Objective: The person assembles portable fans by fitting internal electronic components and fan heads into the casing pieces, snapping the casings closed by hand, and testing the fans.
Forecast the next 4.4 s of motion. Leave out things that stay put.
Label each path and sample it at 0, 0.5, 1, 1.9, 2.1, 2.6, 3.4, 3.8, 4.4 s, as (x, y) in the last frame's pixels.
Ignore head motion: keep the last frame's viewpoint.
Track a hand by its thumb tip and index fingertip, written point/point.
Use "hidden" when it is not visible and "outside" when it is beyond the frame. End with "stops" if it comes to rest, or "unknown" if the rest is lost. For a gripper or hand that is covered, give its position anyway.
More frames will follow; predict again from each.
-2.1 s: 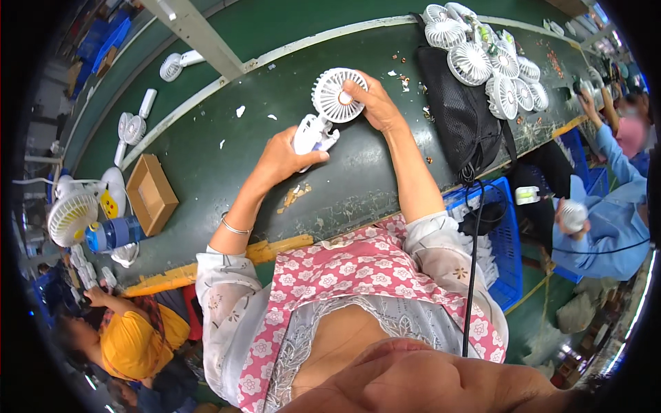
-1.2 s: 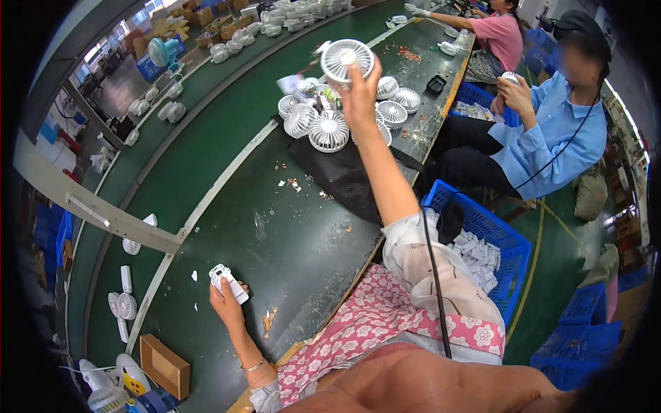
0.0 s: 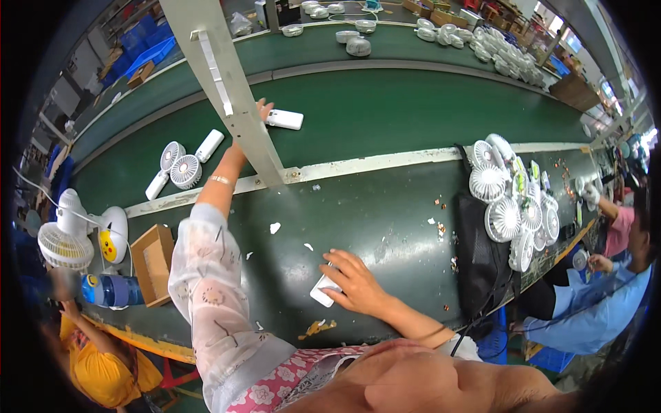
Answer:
white handheld fan: (260, 115) (209, 128) (316, 283) (352, 274) (353, 265) (371, 242) (567, 183) hidden hidden
white handheld fan: (187, 170) (187, 170) (187, 170) (187, 170) (187, 170) (187, 170) (187, 170) (187, 170) (296, 145)
white handheld fan: (171, 158) (171, 158) (171, 158) (171, 158) (171, 158) (171, 158) (171, 158) (171, 158) (278, 131)
white handle casing piece: (327, 286) (332, 280) (336, 253) stops
white handle casing piece: hidden hidden hidden hidden hidden (284, 262) (312, 276) (354, 266) (359, 287)
left hand: (263, 128)/(270, 107) (230, 122)/(211, 112) (326, 286)/(305, 250) (343, 286)/(344, 292) (349, 291)/(335, 278) (278, 249)/(297, 248) (310, 266)/(303, 253) (356, 261)/(347, 235) (266, 164)/(248, 148)
right hand: (326, 290)/(325, 268) (331, 282)/(331, 255) (366, 237)/(351, 216) (394, 243)/(385, 205) (382, 228)/(379, 205) (397, 221)/(380, 208) (558, 178)/(572, 184) (513, 188)/(533, 172) (296, 162)/(313, 127)

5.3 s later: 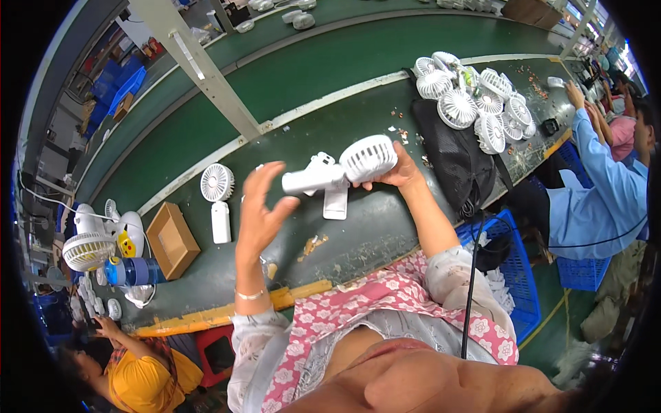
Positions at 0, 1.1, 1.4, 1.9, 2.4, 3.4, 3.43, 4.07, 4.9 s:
white handheld fan: (367, 159) (334, 157) (352, 138) (352, 126) (394, 97) (502, 109) (502, 109) hidden hidden
white handheld fan: (217, 185) (217, 185) (217, 185) (217, 185) (217, 185) (217, 185) (217, 185) (220, 183) (329, 165)
white handle casing piece: (318, 167) (318, 167) (318, 167) (318, 167) (318, 167) (318, 167) (318, 167) (302, 168) (282, 173)
white handle casing piece: hidden hidden (290, 187) (272, 192) (291, 190) (281, 199) stops
left hand: (295, 203)/(282, 176) (328, 203)/(319, 201) (280, 180)/(303, 186) (270, 180)/(284, 189) (287, 183)/(309, 191) (328, 195)/(332, 195) (324, 197)/(328, 197) (236, 212)/(217, 216) (336, 211)/(341, 219)
right hand: (404, 139)/(356, 147) (337, 154)/(329, 133) (367, 121)/(349, 121) (374, 115)/(353, 109) (408, 85)/(393, 82) (520, 84)/(536, 95) (518, 78)/(537, 87) (311, 193)/(322, 165) (348, 153)/(332, 144)

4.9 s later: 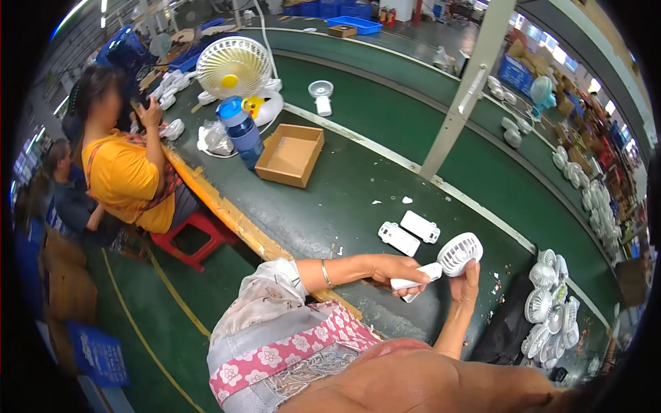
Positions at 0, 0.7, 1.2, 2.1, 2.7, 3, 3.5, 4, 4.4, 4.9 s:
white handheld fan: (459, 254) (474, 217) (517, 225) (568, 326) hidden hidden hidden hidden hidden hidden
white handheld fan: (321, 92) (321, 92) (321, 92) (321, 92) (368, 106) (364, 97) (497, 258) (499, 276) (499, 263) (518, 265)
white handle casing piece: hidden hidden hidden hidden hidden hidden hidden hidden (415, 242) (398, 224)
left hand: (427, 283)/(419, 290) (392, 195)/(406, 216) (398, 207)/(403, 219) (403, 214)/(402, 215) (378, 129)/(355, 122) (370, 122)/(354, 115) (424, 266)/(438, 239) (429, 286)/(427, 285) (426, 240)/(424, 250) (406, 229)/(404, 228)
right hand: (473, 260)/(465, 242) (489, 224)/(478, 209) (525, 233)/(530, 222) (557, 318)/(572, 337) (436, 264)/(444, 259) (425, 262)/(439, 256) (480, 259)/(475, 244) (478, 268)/(475, 252) (480, 259)/(472, 249) (501, 264)/(493, 251)

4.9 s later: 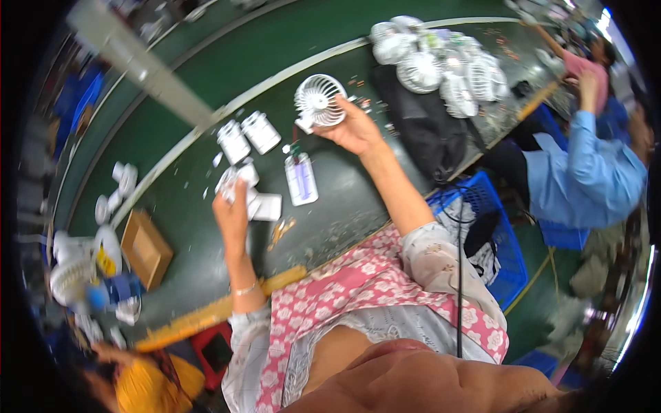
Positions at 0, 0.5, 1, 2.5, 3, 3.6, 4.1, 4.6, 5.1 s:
white handheld fan: (320, 101) (466, 32) hidden hidden hidden hidden hidden hidden hidden
white handheld fan: (127, 179) (127, 179) (127, 179) (199, 219) (247, 142) (302, 146) (268, 136) (252, 137) (288, 75)
white handle casing piece: (233, 186) (254, 191) (259, 184) hidden hidden hidden hidden hidden hidden
white handle casing piece: hidden hidden hidden hidden hidden hidden hidden (261, 177) (229, 186)
left hand: (241, 181)/(243, 180) (253, 184)/(240, 176) (252, 176)/(244, 168) (178, 221)/(183, 183) (257, 174)/(271, 157) (284, 193)/(311, 205) (278, 180)/(287, 194) (278, 183)/(272, 178) (230, 179)/(234, 178)
right hand: (342, 93)/(323, 93) (470, 38)/(471, 36) (358, 106)/(371, 78) (267, 236)/(241, 189) (280, 217)/(269, 179) (310, 140)/(287, 128) (288, 127)/(275, 114) (268, 122)/(263, 117) (311, 62)/(296, 60)

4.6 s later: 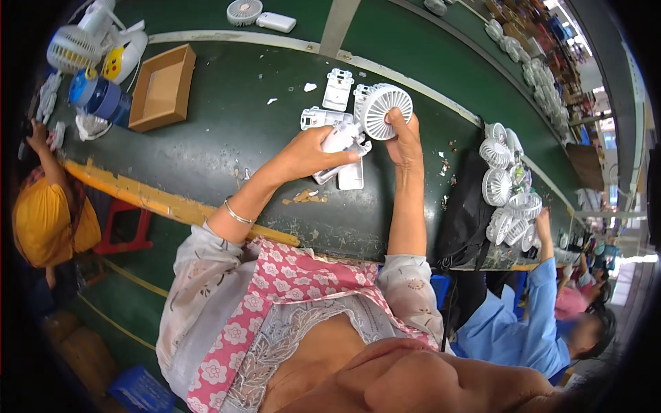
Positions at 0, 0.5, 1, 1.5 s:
white handheld fan: (385, 112) (445, 105) (558, 193) hidden
white handle casing piece: (342, 139) (307, 118) (328, 132) (314, 134)
left hand: (352, 158)/(341, 147) (311, 113)/(311, 114) (322, 131)/(316, 113) (316, 100)/(311, 82)
right hand: (394, 110)/(383, 98) (467, 112)/(454, 95) (547, 182)/(556, 199) (492, 160)/(510, 156)

